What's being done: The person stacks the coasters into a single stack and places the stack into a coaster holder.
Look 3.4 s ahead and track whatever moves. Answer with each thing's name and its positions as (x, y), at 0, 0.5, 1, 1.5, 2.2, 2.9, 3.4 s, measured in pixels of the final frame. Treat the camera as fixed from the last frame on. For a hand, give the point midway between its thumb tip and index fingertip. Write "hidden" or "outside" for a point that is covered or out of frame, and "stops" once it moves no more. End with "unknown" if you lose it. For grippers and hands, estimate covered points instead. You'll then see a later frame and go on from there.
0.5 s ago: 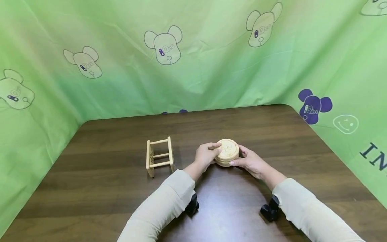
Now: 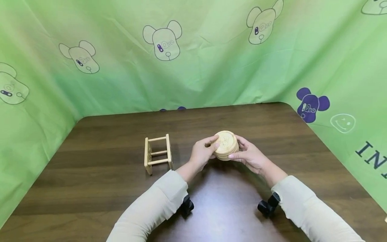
stack of round wooden coasters: (225, 145) (217, 138) (197, 139) (179, 140) (165, 139) (161, 141) (158, 147)
left hand: (229, 141) (219, 133) (199, 135) (182, 136) (169, 136) (163, 139) (161, 145)
right hand: (240, 147) (231, 139) (212, 140) (194, 140) (179, 139) (172, 141) (170, 145)

